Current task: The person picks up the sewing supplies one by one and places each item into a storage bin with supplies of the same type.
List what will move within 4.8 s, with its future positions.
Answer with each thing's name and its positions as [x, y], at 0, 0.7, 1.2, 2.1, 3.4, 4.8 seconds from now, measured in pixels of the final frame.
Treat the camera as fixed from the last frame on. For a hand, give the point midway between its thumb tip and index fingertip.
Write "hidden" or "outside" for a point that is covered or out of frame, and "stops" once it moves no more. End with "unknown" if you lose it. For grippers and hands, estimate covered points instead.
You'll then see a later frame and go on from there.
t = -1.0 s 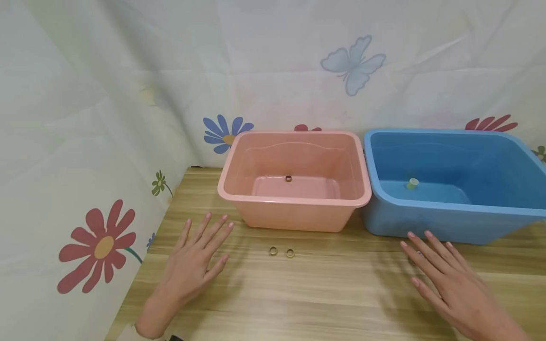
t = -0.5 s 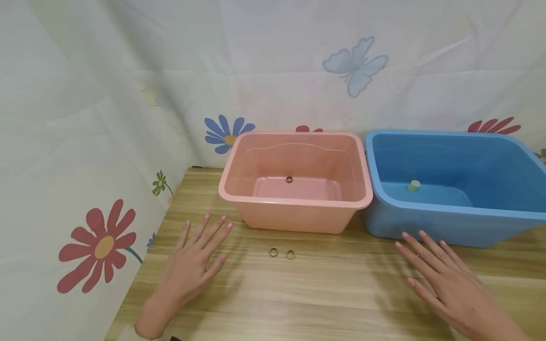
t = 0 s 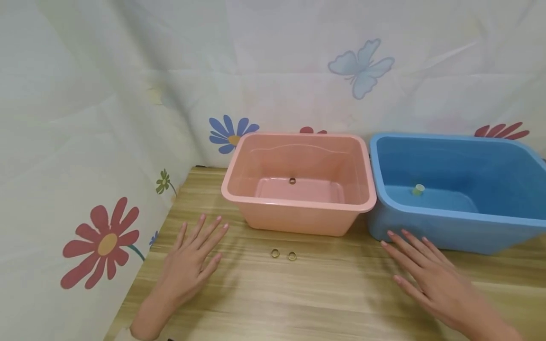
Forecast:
left hand: [221, 238] [217, 225] [209, 199] [221, 180] [225, 179] [227, 178]
right hand: [377, 259] [346, 258] [327, 261] [305, 256] [293, 253] [286, 253]

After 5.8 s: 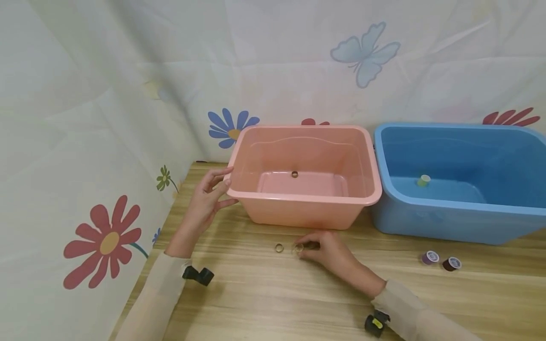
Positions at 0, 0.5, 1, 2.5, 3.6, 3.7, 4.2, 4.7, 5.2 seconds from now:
gold metal thimble ring: [298, 249] [305, 241] [308, 237] [314, 243] [324, 209] [325, 205] [322, 185] [315, 164] [304, 147]
right hand: [291, 247] [297, 239] [301, 237] [306, 242] [318, 212] [318, 208] [316, 188] [309, 170] [298, 154]

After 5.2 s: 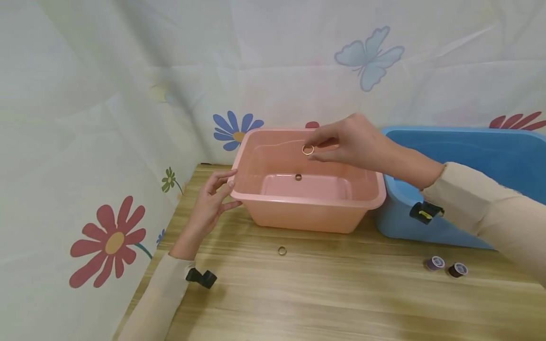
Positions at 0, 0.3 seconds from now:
gold metal thimble ring: [308, 149] [296, 151]
right hand: [302, 156] [291, 156]

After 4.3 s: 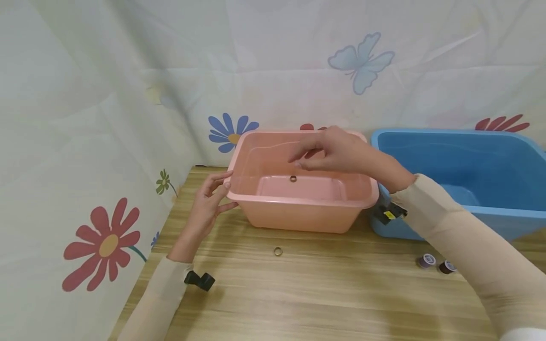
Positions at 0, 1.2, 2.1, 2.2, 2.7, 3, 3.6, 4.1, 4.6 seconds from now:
right hand: [289, 165] [298, 203] [298, 236] [298, 239] [295, 250] [291, 253] [284, 250] [277, 249] [271, 248]

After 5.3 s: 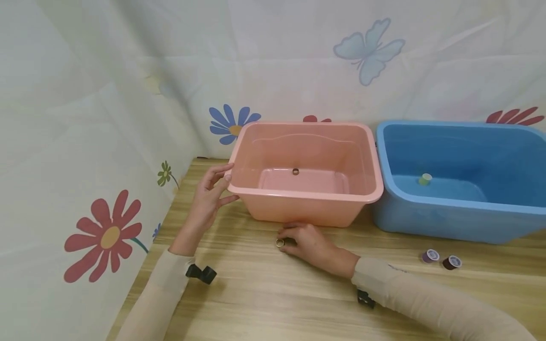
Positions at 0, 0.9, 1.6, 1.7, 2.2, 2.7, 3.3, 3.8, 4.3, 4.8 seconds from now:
gold metal thimble ring: [280, 243] [281, 237] [278, 232] [277, 233] [275, 231] [273, 227] [278, 220] [282, 212] [289, 201] [297, 191]
right hand: [273, 241] [277, 235] [272, 232] [270, 232] [269, 231] [268, 228] [272, 223] [275, 217] [283, 205] [288, 193]

